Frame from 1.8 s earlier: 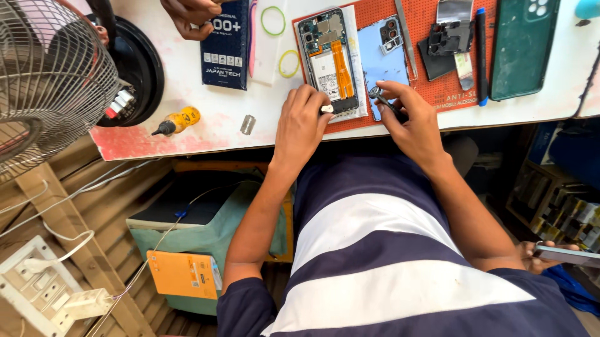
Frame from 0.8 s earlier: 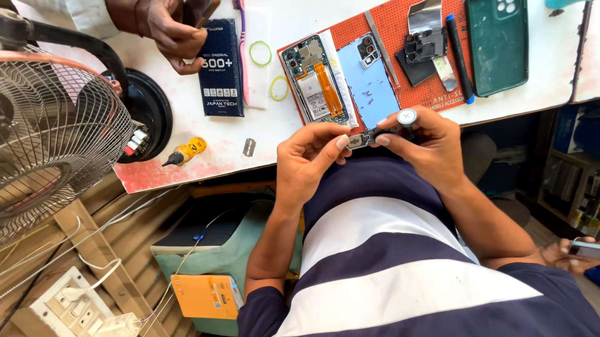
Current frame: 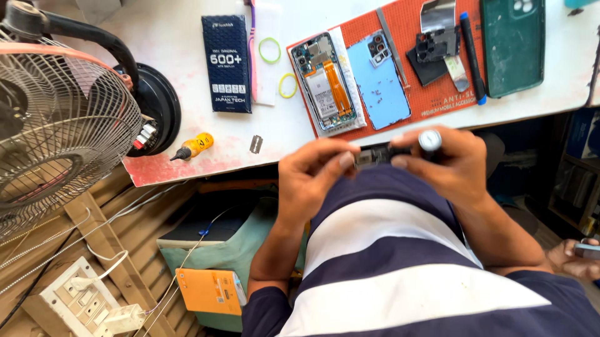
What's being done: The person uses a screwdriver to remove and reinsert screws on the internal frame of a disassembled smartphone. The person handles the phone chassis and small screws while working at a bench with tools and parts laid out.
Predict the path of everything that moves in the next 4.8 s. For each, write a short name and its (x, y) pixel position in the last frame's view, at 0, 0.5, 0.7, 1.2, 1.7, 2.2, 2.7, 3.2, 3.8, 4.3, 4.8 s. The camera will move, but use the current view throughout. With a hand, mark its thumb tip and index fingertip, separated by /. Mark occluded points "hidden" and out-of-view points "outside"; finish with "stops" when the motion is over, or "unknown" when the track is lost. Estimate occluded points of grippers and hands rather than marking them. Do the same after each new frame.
black precision screwdriver with silver cap: (428, 145) (418, 145) (414, 144) (403, 144) (365, 119) (361, 121) (351, 126) (380, 115) (361, 130) (385, 107) (408, 75)
small black phone speaker module: (377, 154) (390, 232) (398, 282) (350, 155) (330, 121) (329, 122) (333, 120) (338, 116) (335, 116) (337, 114) hidden
left hand: (349, 160)/(354, 151) (346, 313)/(367, 309) (353, 291)/(360, 278) (332, 162)/(326, 156) (312, 138)/(308, 126) (314, 134)/(310, 124) (326, 137)/(324, 122) (335, 136)/(330, 119) (339, 135)/(337, 116) (338, 137)/(339, 115) (351, 110)/(348, 101)
right hand: (400, 163)/(404, 143) (482, 308)/(458, 304) (462, 289)/(453, 275) (376, 153)/(374, 144) (356, 123)/(346, 113) (354, 125)/(343, 115) (358, 125)/(343, 117) (375, 116)/(360, 103) (366, 133)/(351, 114) (380, 116)/(372, 90) (402, 76)/(435, 54)

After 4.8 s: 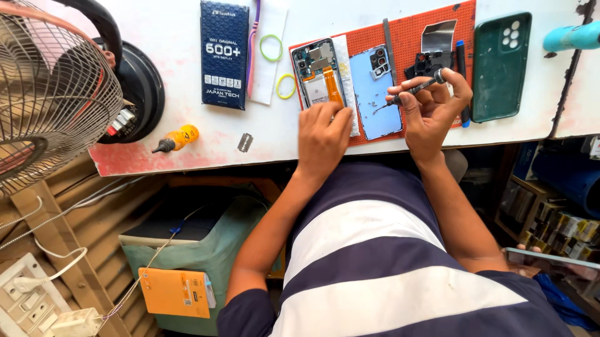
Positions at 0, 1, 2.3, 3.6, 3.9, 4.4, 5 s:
black precision screwdriver with silver cap: (411, 92) (432, 108) (413, 118) (376, 118) (374, 121) (449, 105) (551, 149)
left hand: (351, 119)/(349, 110) (371, 127)/(361, 123) (364, 135)/(355, 132) (338, 128)/(344, 125) (340, 130)/(342, 127) (378, 97)/(377, 94) (457, 109)/(461, 108)
right hand: (405, 92)/(440, 76) (424, 111)/(470, 88) (401, 124)/(446, 100) (371, 126)/(398, 108) (367, 130)/(394, 114) (417, 120)/(473, 100) (515, 150)/(589, 149)

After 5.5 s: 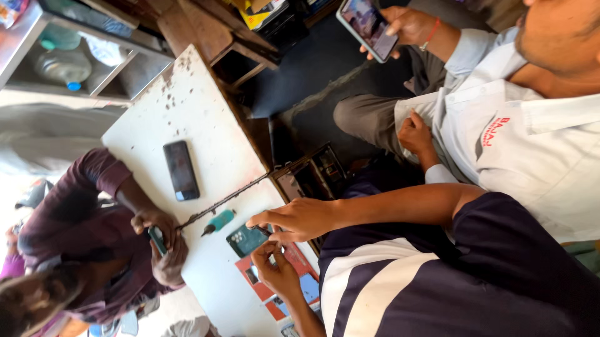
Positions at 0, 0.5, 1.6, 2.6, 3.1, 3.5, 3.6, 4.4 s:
black precision screwdriver with silver cap: (262, 229) (270, 189) (249, 285) (297, 333) (300, 332) (300, 324) (300, 325) outside
left hand: (275, 246)/(273, 246) (280, 209)/(277, 214) (275, 284)/(272, 295) outside outside (316, 336)/outside (317, 334)/(304, 334) outside
right hand: (274, 242)/(251, 221) (279, 200)/(261, 177) (267, 292)/(234, 287) (308, 322)/(288, 334) (305, 321)/(289, 335) (306, 316)/(290, 328) (306, 318)/(291, 328) (308, 336)/outside

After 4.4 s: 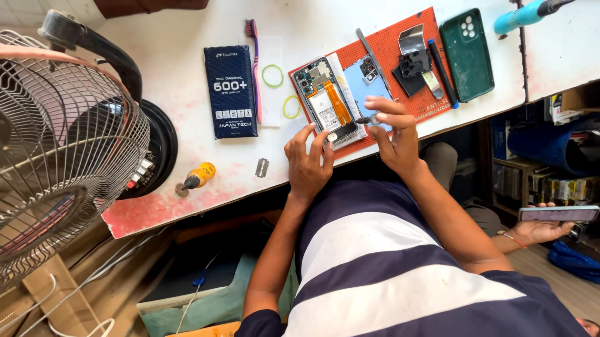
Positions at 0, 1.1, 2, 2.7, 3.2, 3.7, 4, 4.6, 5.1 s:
black precision screwdriver with silver cap: (367, 120) (366, 124) (368, 100) (369, 107) (346, 122) (348, 134) (383, 130) (482, 122) (545, 103)
left hand: (330, 144)/(326, 130) (338, 146)/(335, 137) (343, 147)/(333, 136) (332, 146)/(327, 136) (333, 146)/(330, 137) (333, 152)/(331, 143) (363, 144)/(365, 139) (455, 133)/(456, 129) (477, 113)/(473, 116)
right hand: (367, 128)/(384, 117) (366, 127)/(380, 118) (362, 104)/(365, 96) (360, 118)/(366, 113) (342, 134)/(340, 127) (344, 145)/(339, 131) (373, 149)/(365, 144) (471, 138)/(456, 135) (531, 117)/(556, 93)

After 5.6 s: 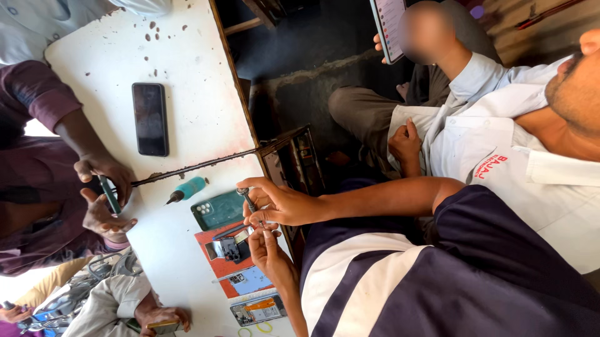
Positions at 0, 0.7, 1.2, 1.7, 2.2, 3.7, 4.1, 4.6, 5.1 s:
black precision screwdriver with silver cap: (251, 205) (248, 231) (242, 253) (251, 286) (256, 332) (263, 334) outside outside hidden
left hand: (266, 231)/(268, 229) (266, 253)/(269, 250) (264, 266)/(267, 262) (276, 285)/(273, 284) (276, 321)/(271, 317) (284, 322)/(274, 317) (287, 324)/(276, 317) (286, 322)/(275, 319) (292, 316)/(285, 314)
right hand: (254, 221)/(238, 185) (253, 246)/(234, 216) (251, 257)/(228, 241) (261, 293)/(239, 283) (267, 329)/(244, 333) (272, 320)/(255, 335) (273, 326)/outside (275, 333)/outside (290, 334)/outside

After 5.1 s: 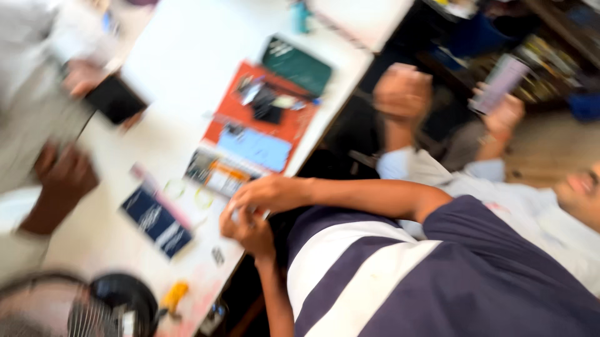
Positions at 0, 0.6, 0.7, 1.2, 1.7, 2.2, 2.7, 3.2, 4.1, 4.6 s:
black precision screwdriver with silver cap: hidden hidden hidden (234, 193) (247, 188) (248, 131) (262, 136) (258, 179) (266, 186) (267, 178)
left hand: (248, 208)/(245, 202) (251, 206)/(245, 201) (250, 205)/(244, 200) (247, 205)/(243, 196) (248, 204)/(246, 192) (247, 204)/(244, 193) (241, 207)/(234, 199) (249, 204)/(241, 193) (249, 209)/(242, 197) (252, 191)/(246, 188)
right hand: (256, 211)/(235, 207) (252, 208)/(238, 204) (251, 209)/(236, 203) (253, 207)/(239, 201) (254, 193)/(248, 189) (259, 139)/(250, 119) (262, 141)/(258, 134) (258, 187)/(250, 182) (268, 187)/(253, 185) (266, 185)/(255, 181)

